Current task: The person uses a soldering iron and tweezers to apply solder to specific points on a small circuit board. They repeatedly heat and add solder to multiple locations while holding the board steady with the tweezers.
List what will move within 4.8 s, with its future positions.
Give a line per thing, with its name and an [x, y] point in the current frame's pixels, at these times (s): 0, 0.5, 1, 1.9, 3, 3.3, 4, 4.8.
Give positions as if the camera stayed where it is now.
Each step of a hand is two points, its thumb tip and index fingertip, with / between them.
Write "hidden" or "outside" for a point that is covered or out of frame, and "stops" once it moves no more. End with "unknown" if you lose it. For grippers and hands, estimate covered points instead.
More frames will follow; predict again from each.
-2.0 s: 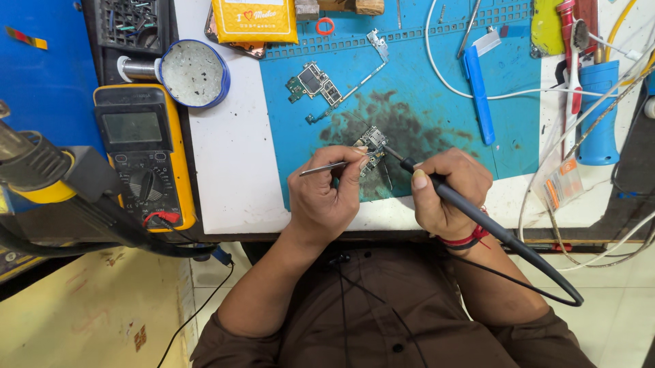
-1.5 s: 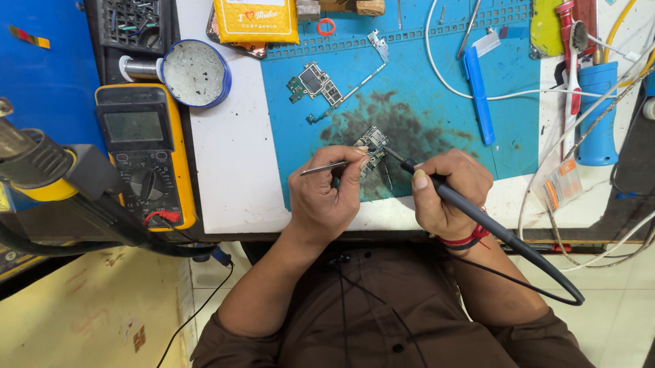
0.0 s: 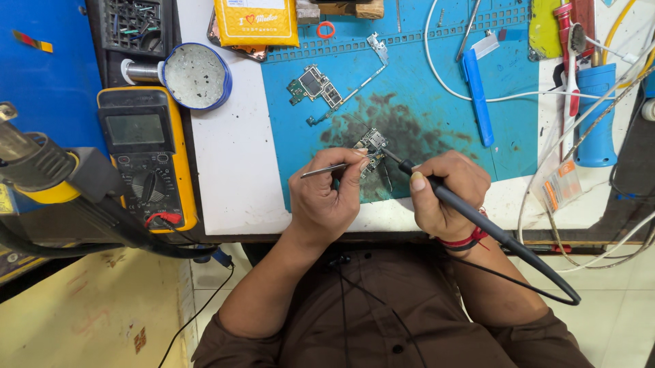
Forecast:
dark grey soldering iron: [453, 200] [452, 200] [452, 201] [453, 201] [421, 174] [452, 185] [450, 196] [449, 197]
metal tweezers: [332, 168] [332, 168] [332, 168] [332, 168] [309, 154] [318, 152] [323, 155] [323, 155]
left hand: [362, 160]/[355, 156] [362, 160]/[355, 156] [362, 160]/[356, 156] [362, 160]/[356, 156] [339, 148]/[330, 142] [347, 146]/[338, 141] [352, 148]/[345, 145] [353, 149]/[346, 146]
right hand: [415, 172]/[423, 174] [413, 173]/[421, 175] [414, 173]/[421, 175] [416, 170]/[423, 172] [392, 167]/[419, 134] [422, 161]/[439, 144] [412, 172]/[417, 174] [411, 173]/[418, 176]

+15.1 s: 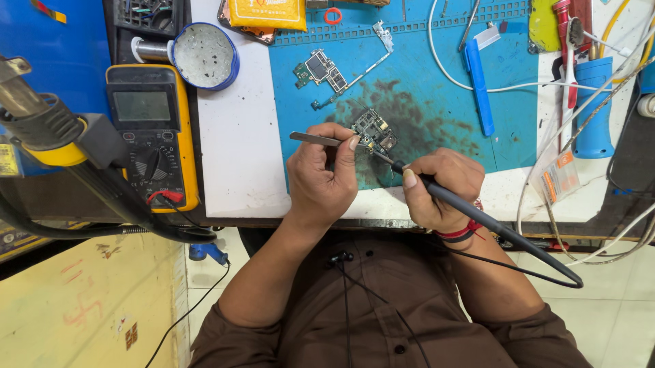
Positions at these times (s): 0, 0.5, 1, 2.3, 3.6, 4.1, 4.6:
dark grey soldering iron: [443, 194] [446, 195] [443, 195] [441, 196] [392, 166] [377, 153] [451, 191]
metal tweezers: [325, 141] [325, 140] [325, 140] [326, 140] [304, 186] [281, 149] [313, 156]
small rectangular circuit board: [374, 130] [374, 130] [374, 130] [374, 130] [355, 126] [351, 124] [361, 134]
left hand: [355, 136]/[348, 133] [355, 137]/[348, 134] [355, 137]/[349, 134] [354, 136]/[347, 133] [325, 179]/[316, 168] [307, 145]/[299, 132] [339, 151]/[335, 144]
right hand: [408, 169]/[416, 172] [411, 169]/[419, 174] [409, 168]/[417, 173] [408, 169]/[414, 172] [394, 160]/[378, 134] [361, 150]/[371, 120] [419, 165]/[424, 147]

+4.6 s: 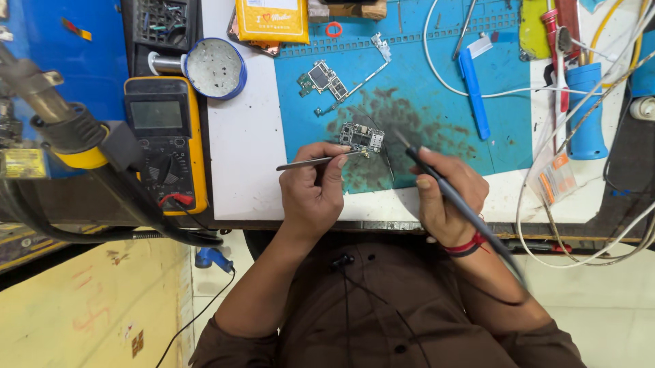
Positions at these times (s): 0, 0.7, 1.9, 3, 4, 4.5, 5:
dark grey soldering iron: [450, 193] [439, 199] [436, 200] [436, 200] [432, 204] stops
right hand: [418, 169]/[423, 151] [407, 174]/[414, 177] [404, 174]/[411, 178] [407, 173]/[413, 176] [400, 180]/[413, 180] stops

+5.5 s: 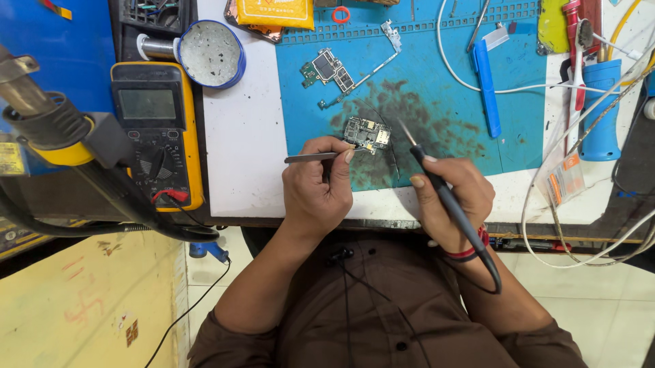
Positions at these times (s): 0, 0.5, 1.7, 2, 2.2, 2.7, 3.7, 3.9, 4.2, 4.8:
dark grey soldering iron: [444, 192] [435, 203] [437, 204] [436, 204] [437, 204] [435, 204] stops
right hand: [415, 175]/[428, 164] [407, 182]/[415, 174] [405, 184]/[411, 178] [404, 184]/[411, 179] [405, 182]/[413, 178] [404, 183]/[410, 178] [403, 182]/[410, 176] [402, 182]/[409, 177] stops

